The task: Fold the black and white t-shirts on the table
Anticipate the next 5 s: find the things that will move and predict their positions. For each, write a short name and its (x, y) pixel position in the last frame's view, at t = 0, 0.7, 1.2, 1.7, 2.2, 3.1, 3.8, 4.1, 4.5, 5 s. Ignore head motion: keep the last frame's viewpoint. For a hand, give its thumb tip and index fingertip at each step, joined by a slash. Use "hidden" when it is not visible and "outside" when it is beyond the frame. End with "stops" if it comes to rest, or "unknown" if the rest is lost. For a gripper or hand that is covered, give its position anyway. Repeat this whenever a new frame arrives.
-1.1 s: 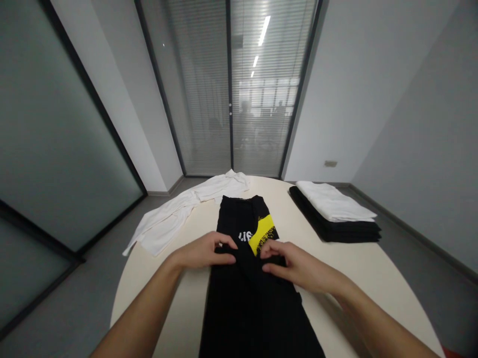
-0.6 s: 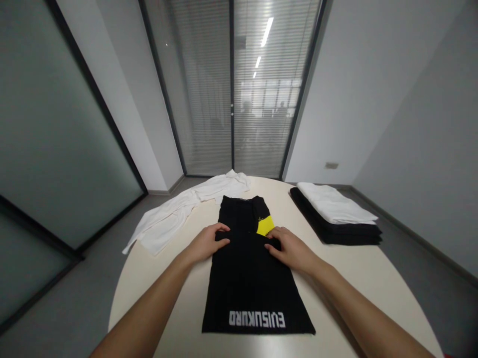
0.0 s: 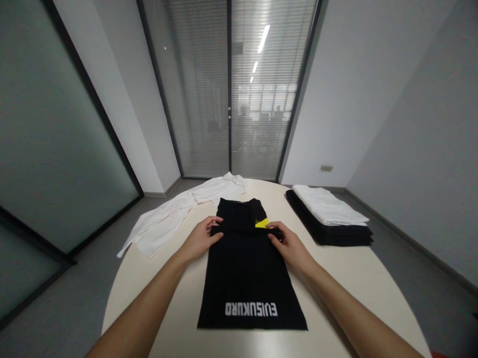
black t-shirt with yellow and white print: (246, 262) (246, 263) (246, 263) (247, 256) (245, 249) (245, 239) (245, 233) (244, 233) (244, 234) (245, 237)
left hand: (223, 234)/(224, 222) (227, 255)/(233, 243) (225, 241)/(228, 236) (227, 222)/(229, 216) (226, 210)/(228, 206) (223, 200)/(223, 193) (223, 227)/(221, 213) (219, 237)/(214, 226) (216, 262)/(213, 247) (211, 271)/(213, 233)
right hand: (269, 235)/(266, 227) (263, 253)/(272, 249) (263, 244)/(259, 241) (265, 226)/(261, 222) (257, 212)/(256, 212) (254, 199)/(252, 197) (266, 215)/(267, 205) (265, 231)/(275, 238) (278, 264)/(287, 263) (285, 272)/(295, 264)

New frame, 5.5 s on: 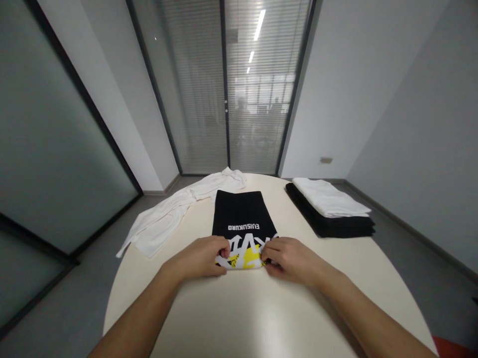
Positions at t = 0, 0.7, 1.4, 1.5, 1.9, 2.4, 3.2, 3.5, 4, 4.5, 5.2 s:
black t-shirt with yellow and white print: (243, 231) (253, 282) (254, 286) (254, 287) (254, 285) (255, 284) (254, 287) (254, 262) (256, 273) stops
left hand: (222, 271)/(226, 260) (243, 299)/(249, 291) (233, 237)/(232, 223) (230, 234)/(229, 221) (223, 227)/(221, 214) (223, 225)/(226, 219) (227, 233)/(225, 228) (225, 227)/(222, 220) (215, 275)/(211, 267) (213, 290)/(217, 284) (222, 272)/(227, 259)
right hand: (272, 263)/(262, 263) (276, 344)/(270, 332) (261, 241)/(259, 222) (263, 237)/(261, 222) (274, 222)/(273, 218) (273, 219)/(274, 211) (287, 231)/(285, 227) (289, 221)/(288, 222) (313, 284)/(308, 276) (311, 309)/(297, 297) (269, 258)/(263, 244)

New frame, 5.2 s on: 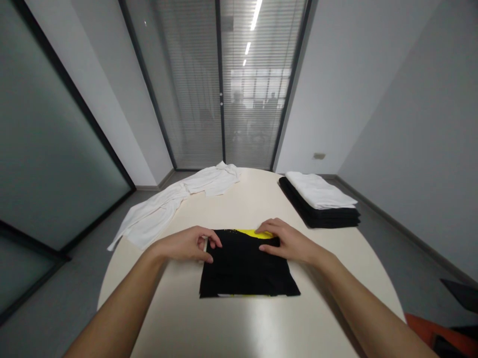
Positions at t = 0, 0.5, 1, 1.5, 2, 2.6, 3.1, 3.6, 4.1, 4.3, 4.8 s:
black t-shirt with yellow and white print: (248, 263) (248, 262) (248, 264) (246, 264) (245, 261) (248, 260) (247, 261) (241, 263) (249, 257) (248, 258) (257, 250)
left hand: (215, 261)/(221, 249) (223, 293)/(238, 238) (223, 235)/(226, 230) (215, 234)/(215, 235) (219, 236)/(219, 227) (233, 276)/(240, 230) (235, 263)/(233, 268) (223, 236)/(227, 231) (228, 241)/(219, 248) (229, 245)/(222, 245) (244, 267)/(236, 264)
right hand: (261, 247)/(255, 234) (263, 232)/(263, 232) (278, 249)/(293, 259) (278, 252)/(295, 258) (278, 257)/(291, 262) (263, 242)/(262, 229) (266, 291)/(247, 238) (264, 291)/(244, 269) (286, 237)/(285, 234) (274, 233)/(292, 254) (270, 223)/(277, 236)

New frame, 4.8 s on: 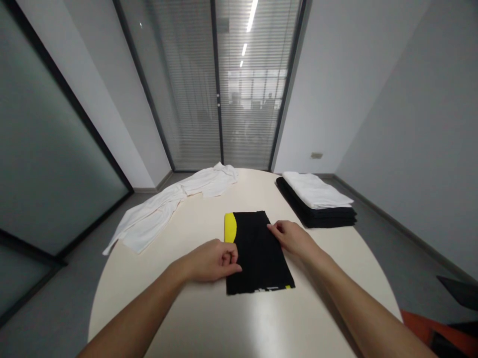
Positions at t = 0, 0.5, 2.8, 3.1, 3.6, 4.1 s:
black t-shirt with yellow and white print: (254, 251) (257, 248) (313, 187) (314, 187) (321, 187) (321, 187)
loose white t-shirt: (166, 201) (166, 201) (166, 201) (166, 201) (165, 202) (205, 228)
left hand: (240, 269)/(232, 265) (246, 271)/(252, 238) (237, 244)/(236, 229) (215, 223)/(214, 214) (187, 217)/(185, 214) (249, 251)/(252, 247)
right hand: (267, 224)/(274, 237) (265, 226)/(271, 228) (310, 179)/(309, 178) (308, 168)/(305, 171) (262, 213)/(259, 214) (253, 229)/(243, 222)

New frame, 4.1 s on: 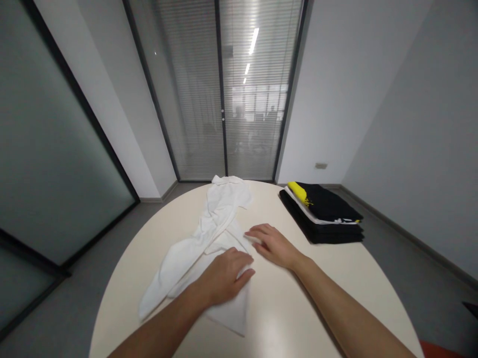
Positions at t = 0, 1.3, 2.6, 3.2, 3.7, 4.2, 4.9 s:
loose white t-shirt: (208, 244) (223, 256) (234, 277) (228, 275) (230, 273) (229, 273) (232, 277)
left hand: (251, 268)/(255, 263) (161, 221)/(162, 210) (212, 242)/(217, 236) (167, 218)/(166, 210) (197, 225)/(193, 215) unknown
right hand: (255, 244)/(246, 237) (280, 273)/(277, 277) (255, 251)/(249, 239) (259, 238)/(256, 232) (274, 240)/(277, 242) (283, 236)/(285, 235) (276, 257)/(281, 261)

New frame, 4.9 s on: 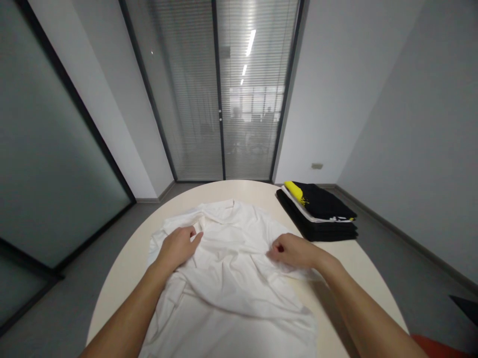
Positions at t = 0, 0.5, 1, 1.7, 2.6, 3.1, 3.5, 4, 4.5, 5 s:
loose white t-shirt: (229, 275) (237, 282) (237, 284) (238, 283) (230, 276) (230, 276) (230, 262) (235, 251) (234, 252) (229, 257)
left hand: (202, 234)/(196, 238) (217, 252)/(218, 254) (226, 253)/(229, 252) (218, 244)/(216, 226) (219, 245)/(215, 229) (224, 268)/(219, 237) (235, 246)/(227, 222) (237, 228)/(230, 208) (231, 216)/(227, 205) (221, 216)/(221, 213)
right hand: (273, 255)/(277, 259) (269, 256)/(276, 262) (252, 251)/(245, 241) (285, 261)/(284, 257) (250, 255)/(247, 238) (241, 257)/(247, 234) (242, 238)/(248, 221) (243, 222)/(248, 208) (244, 217)/(246, 204) (242, 215)/(247, 206)

